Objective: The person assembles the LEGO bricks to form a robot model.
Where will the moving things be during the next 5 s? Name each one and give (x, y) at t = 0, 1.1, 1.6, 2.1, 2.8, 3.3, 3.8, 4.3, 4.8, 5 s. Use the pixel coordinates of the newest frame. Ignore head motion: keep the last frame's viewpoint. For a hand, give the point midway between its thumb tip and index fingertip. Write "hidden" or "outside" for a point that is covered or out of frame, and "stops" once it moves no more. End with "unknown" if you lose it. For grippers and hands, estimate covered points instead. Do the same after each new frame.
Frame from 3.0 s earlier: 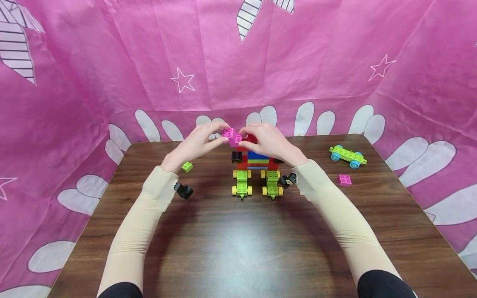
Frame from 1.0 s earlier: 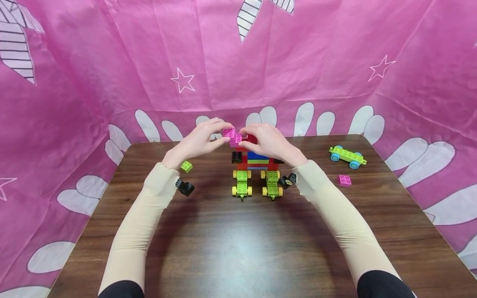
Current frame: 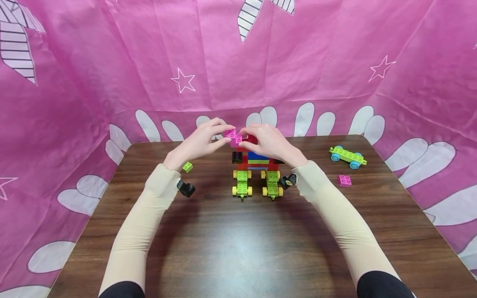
right hand: (244, 140) (244, 140) (243, 140) (243, 140) (243, 140) (243, 140) (243, 141) (248, 134) (285, 125) (298, 127)

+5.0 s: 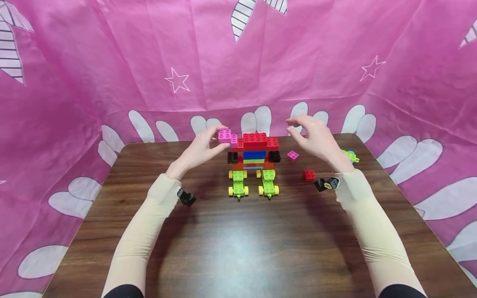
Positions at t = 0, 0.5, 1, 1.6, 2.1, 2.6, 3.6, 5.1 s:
pink square brick: (293, 155) (293, 155) (292, 156) (307, 161) (307, 161) (305, 156) (287, 136) (277, 137)
right hand: (292, 126) (304, 147) (302, 157) (313, 159) (313, 161) (314, 157) (295, 139) (283, 138)

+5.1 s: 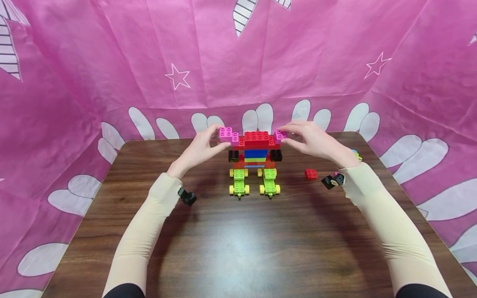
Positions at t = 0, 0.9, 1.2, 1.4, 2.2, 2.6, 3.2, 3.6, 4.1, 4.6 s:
right hand: (285, 137) (284, 138) (284, 138) (284, 139) (284, 138) (284, 139) (316, 144) (338, 168) (347, 180) (344, 173)

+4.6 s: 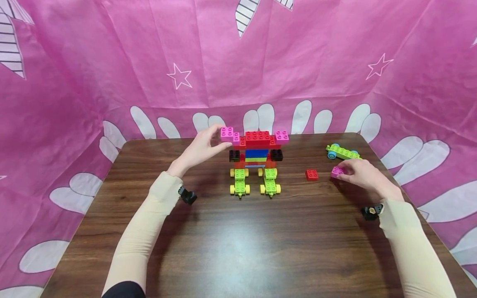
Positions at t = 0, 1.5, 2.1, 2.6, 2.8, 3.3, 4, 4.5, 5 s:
pink square brick: (337, 172) (299, 132) (293, 131) (291, 131) stops
left hand: (233, 140) (232, 139) (237, 134) (268, 130) (281, 133) (287, 138) stops
right hand: (344, 174) (306, 135) (300, 133) (298, 133) (297, 133) (298, 134) (295, 132) stops

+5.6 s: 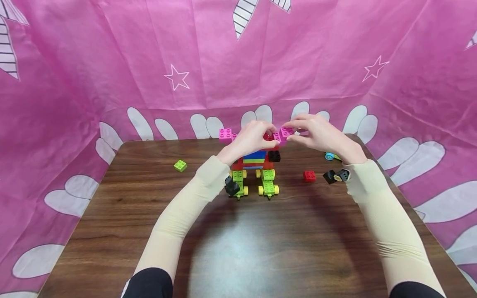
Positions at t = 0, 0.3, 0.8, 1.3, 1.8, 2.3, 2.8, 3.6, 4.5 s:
left hand: (285, 138) (285, 138) (285, 138) (285, 138) (269, 128) (245, 127) (236, 132) (229, 135) (230, 138)
right hand: (292, 135) (292, 135) (292, 135) (292, 135) (294, 133) (300, 138) (314, 164) (318, 178) (321, 172)

